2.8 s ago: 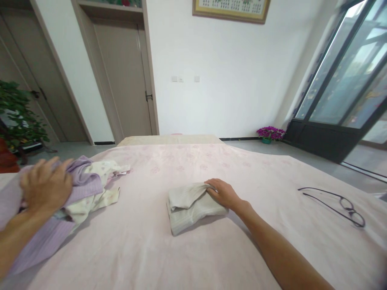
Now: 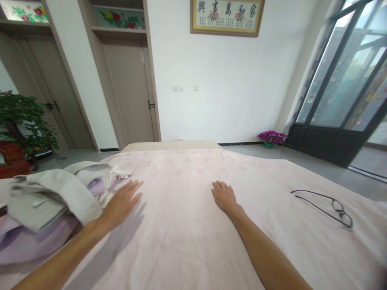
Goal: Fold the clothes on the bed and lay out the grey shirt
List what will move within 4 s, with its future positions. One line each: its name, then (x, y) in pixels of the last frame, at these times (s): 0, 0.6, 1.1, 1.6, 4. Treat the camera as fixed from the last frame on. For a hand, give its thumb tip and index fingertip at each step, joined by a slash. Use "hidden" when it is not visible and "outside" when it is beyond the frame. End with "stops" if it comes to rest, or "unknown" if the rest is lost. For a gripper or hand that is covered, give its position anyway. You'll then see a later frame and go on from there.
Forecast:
left hand: (137, 193)/(139, 183) (150, 211)/(148, 200) (148, 210)/(147, 201) (147, 210)/(146, 202) (144, 210)/(145, 200)
right hand: (214, 190)/(214, 183) (236, 195)/(238, 187) (240, 195)/(241, 188) (240, 196)/(241, 188) (266, 212)/(265, 202)

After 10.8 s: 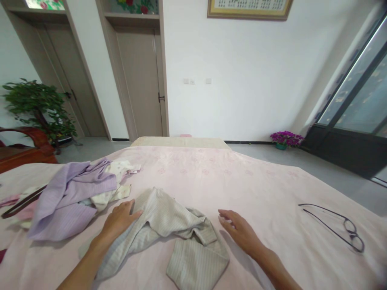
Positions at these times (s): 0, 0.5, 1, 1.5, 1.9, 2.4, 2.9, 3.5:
grey long-sleeved shirt: (160, 222) (167, 208) (194, 230) (195, 231) (196, 226) (187, 210) stops
left hand: (139, 211)/(133, 202) (138, 190)/(137, 188) (151, 203)/(152, 196) (174, 236)/(178, 223) (180, 230)/(181, 233) (165, 197)/(166, 192) (177, 215)/(182, 208) (174, 218)/(179, 210)
right hand: (223, 220)/(219, 213) (223, 195)/(217, 192) (238, 207)/(234, 203) (239, 215)/(227, 199) (235, 213)/(224, 201) (233, 209)/(225, 202) (231, 211)/(226, 203) (228, 211)/(223, 199)

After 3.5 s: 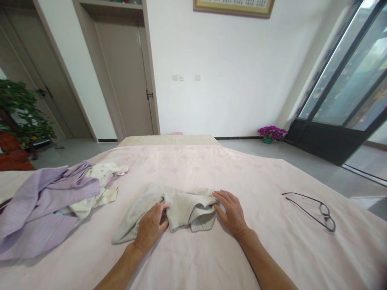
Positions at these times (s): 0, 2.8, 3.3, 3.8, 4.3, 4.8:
grey long-sleeved shirt: (175, 209) (198, 199) (185, 199) (189, 202) stops
right hand: (217, 206)/(213, 195) (225, 138)/(230, 145) (205, 159)/(207, 162) (222, 172)/(224, 177) (238, 184)/(238, 185) (249, 171)/(251, 173)

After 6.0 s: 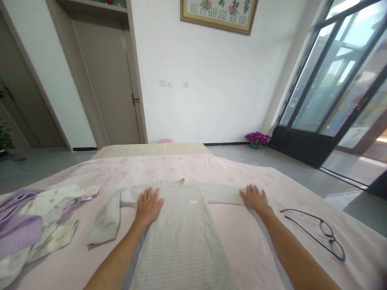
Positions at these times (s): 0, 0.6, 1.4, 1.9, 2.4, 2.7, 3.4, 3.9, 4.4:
lilac shirt: (17, 226) (17, 226) outside outside outside outside outside outside hidden
grey long-sleeved shirt: (177, 234) (177, 234) (177, 234) (175, 242) (175, 240) (175, 241) (175, 237) stops
cream patterned garment: (51, 217) (51, 217) (6, 223) (16, 225) stops
left hand: (162, 200)/(158, 190) (130, 193)/(135, 185) (54, 213)/(59, 206) (106, 236)/(109, 228) (68, 206)/(68, 202) (74, 203)/(76, 193) (116, 197)/(111, 190) (148, 191)/(147, 184) (170, 188)/(169, 180)
right hand: (242, 193)/(245, 188) (207, 203)/(207, 192) stops

